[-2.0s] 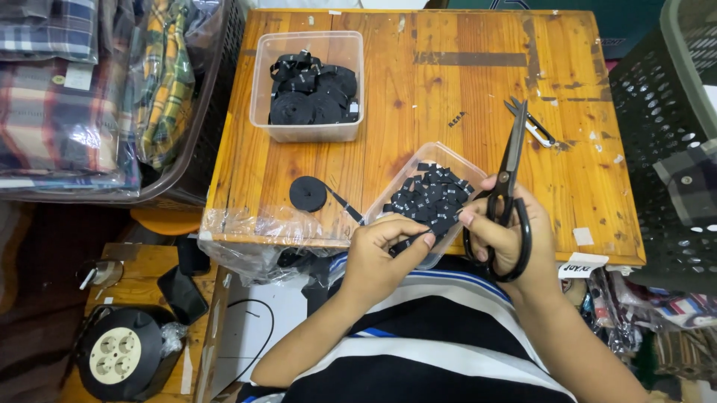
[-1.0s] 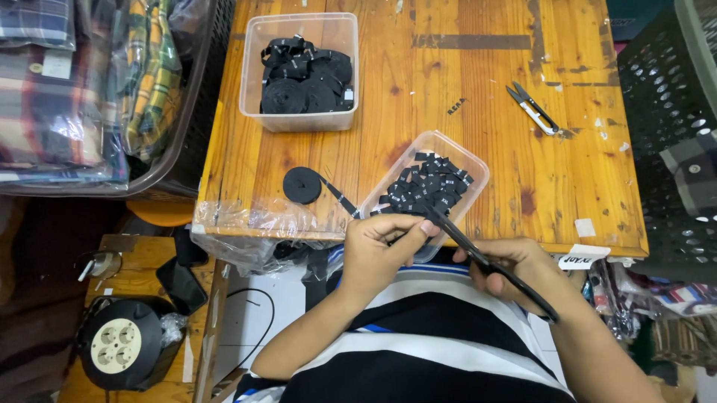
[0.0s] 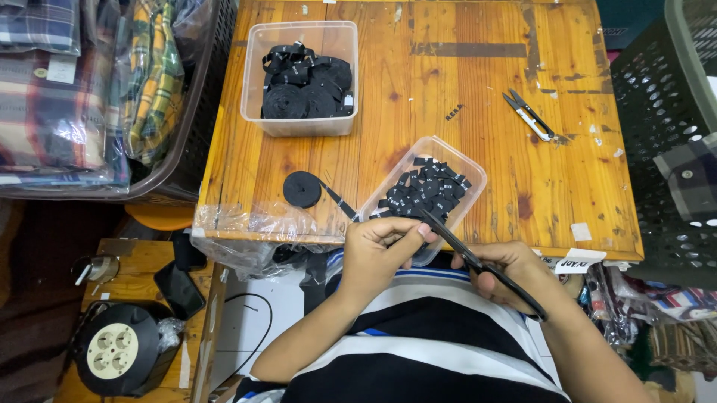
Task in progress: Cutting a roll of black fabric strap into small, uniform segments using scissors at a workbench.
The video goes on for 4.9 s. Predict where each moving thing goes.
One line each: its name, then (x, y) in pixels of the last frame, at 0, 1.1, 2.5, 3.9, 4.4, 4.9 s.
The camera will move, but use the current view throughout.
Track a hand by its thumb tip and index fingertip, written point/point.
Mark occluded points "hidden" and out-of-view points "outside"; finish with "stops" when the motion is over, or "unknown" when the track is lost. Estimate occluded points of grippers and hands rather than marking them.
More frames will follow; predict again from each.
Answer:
large black scissors: (475, 262) (494, 234) (497, 279) (478, 268) (477, 266) (497, 240)
right hand: (477, 283)/(450, 262) (499, 251)/(473, 226) (487, 309)/(462, 268) (465, 289)/(457, 266) (465, 288)/(458, 270) (488, 268)/(476, 229)

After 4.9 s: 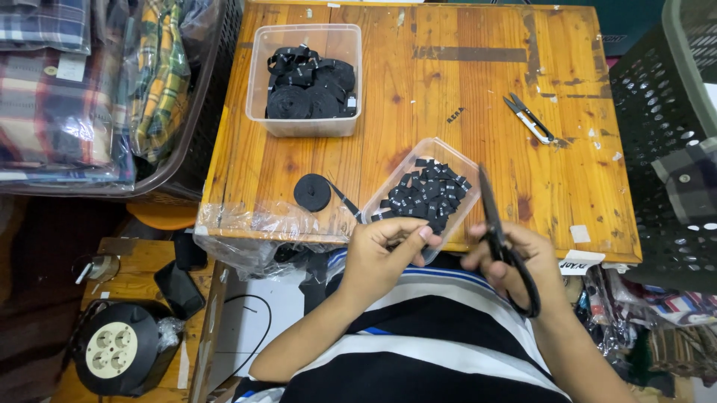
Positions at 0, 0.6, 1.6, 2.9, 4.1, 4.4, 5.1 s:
large black scissors: (497, 238) (492, 208) (494, 274) (478, 265) (507, 201) (504, 219) (491, 274)
roll of black fabric strap: (313, 193) (315, 192) (322, 197) (321, 196) (327, 196) stops
left hand: (426, 233)/(434, 226) (438, 244)/(442, 240) (430, 228)/(439, 230) (432, 230)/(438, 227) (439, 242)/(444, 240) (434, 238)/(441, 236) (429, 227)/(440, 232)
right hand: (488, 266)/(476, 228) (453, 236)/(468, 198) (484, 289)/(465, 271) (467, 282)/(460, 262) (465, 225)/(485, 192) (479, 245)/(485, 206) (478, 303)/(463, 275)

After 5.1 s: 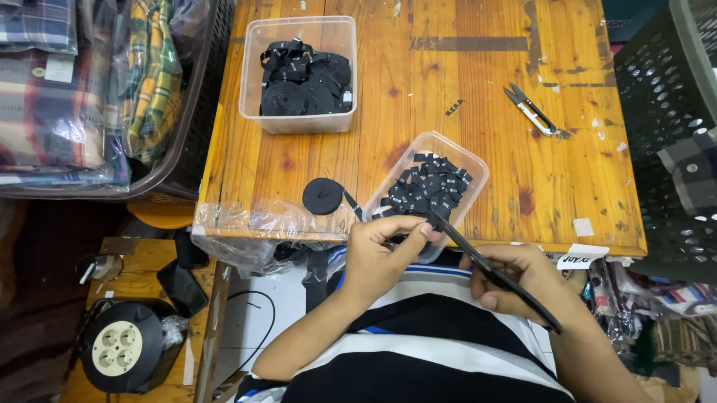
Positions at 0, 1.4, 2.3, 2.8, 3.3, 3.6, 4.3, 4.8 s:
large black scissors: (491, 271) (476, 260) (475, 260) (500, 229) (496, 193) (495, 183) (493, 268) (486, 267)
roll of black fabric strap: (323, 196) (322, 195) (323, 196) (323, 197) (326, 198) (328, 195) (333, 193) (337, 190)
left hand: (426, 226)/(438, 230) (428, 227)/(436, 225) (429, 227)/(437, 224) (429, 230)/(436, 225) (440, 236)/(444, 236) (436, 234)/(440, 236) (438, 228)/(444, 235) (445, 233)/(448, 233)
right hand: (477, 302)/(462, 272) (463, 271)/(453, 259) (460, 274)/(453, 267) (466, 251)/(472, 217) (452, 221)/(470, 185) (455, 210)/(472, 175) (473, 287)/(459, 260) (499, 304)/(455, 253)

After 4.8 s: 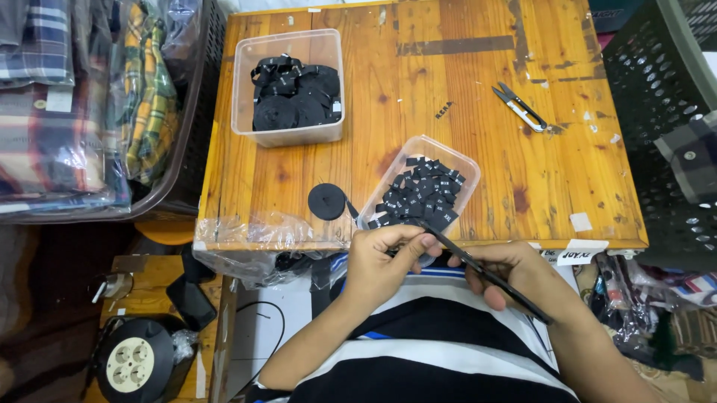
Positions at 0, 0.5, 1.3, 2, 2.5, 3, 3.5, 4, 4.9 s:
large black scissors: (479, 269) (478, 264) (476, 263) (476, 263) (476, 263) (476, 263) (475, 262) (497, 226) (503, 199)
right hand: (493, 306)/(450, 256) (482, 290)/(446, 258) (479, 287)/(446, 259) (474, 286)/(446, 258) (477, 285)/(449, 262) (480, 286)/(452, 262) (478, 280)/(452, 259) (458, 256)/(470, 214) (464, 219)/(484, 192)

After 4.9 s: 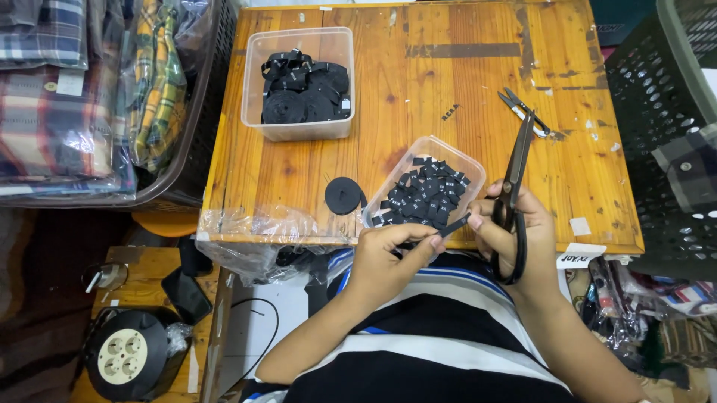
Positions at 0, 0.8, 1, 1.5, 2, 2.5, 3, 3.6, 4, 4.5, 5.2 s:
large black scissors: (509, 199) (494, 271) (485, 265) (481, 262) (477, 259) (477, 259) (477, 260) (493, 219) (498, 222) (509, 227) (491, 272)
roll of black fabric strap: (343, 195) (340, 197) (342, 197) (341, 196) (343, 196) (342, 195) (342, 195) (347, 196) (347, 197) (351, 205) (352, 206)
left hand: (445, 240)/(445, 234) (425, 227)/(434, 227) (429, 229)/(434, 225) (430, 228)/(435, 223) (432, 227)/(436, 223) (431, 229)/(435, 225) (431, 228)/(436, 226) (439, 242)/(443, 242) (447, 249)/(450, 246) (438, 236)/(442, 236) (436, 234)/(445, 235)
right hand: (470, 218)/(490, 192) (485, 288)/(467, 272) (476, 282)/(459, 263) (469, 277)/(457, 260) (465, 276)/(454, 259) (465, 278)/(455, 265) (463, 278)/(455, 264) (448, 251)/(465, 211) (451, 244)/(473, 209) (514, 268)/(485, 217) (486, 297)/(459, 269)

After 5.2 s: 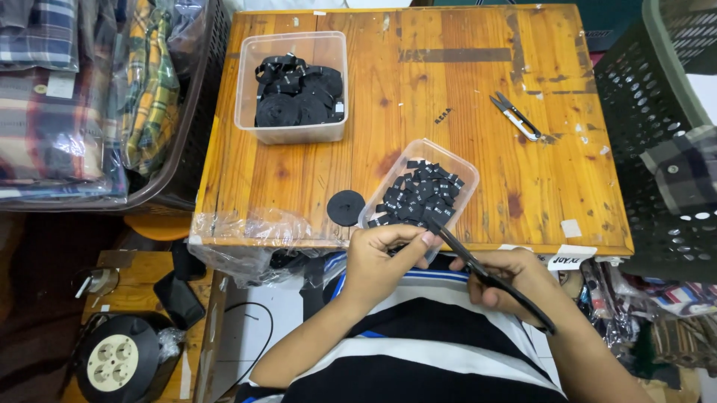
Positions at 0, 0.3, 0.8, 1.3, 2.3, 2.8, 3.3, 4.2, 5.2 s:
large black scissors: (484, 273) (479, 269) (477, 267) (475, 266) (482, 213) (501, 208) (487, 269) (476, 263) (474, 263)
left hand: (429, 236)/(438, 237) (433, 239)/(437, 234) (431, 239)/(435, 234) (430, 238)/(435, 233) (432, 237)/(439, 234) (423, 233)/(428, 226) (414, 224)/(425, 224) (422, 228)/(427, 220) (424, 230)/(430, 221)
right hand: (479, 298)/(453, 271) (478, 296)/(453, 271) (476, 290)/(454, 271) (477, 290)/(454, 272) (432, 235)/(453, 201) (484, 235)/(479, 196) (483, 281)/(461, 276) (473, 279)/(451, 265) (468, 279)/(451, 270)

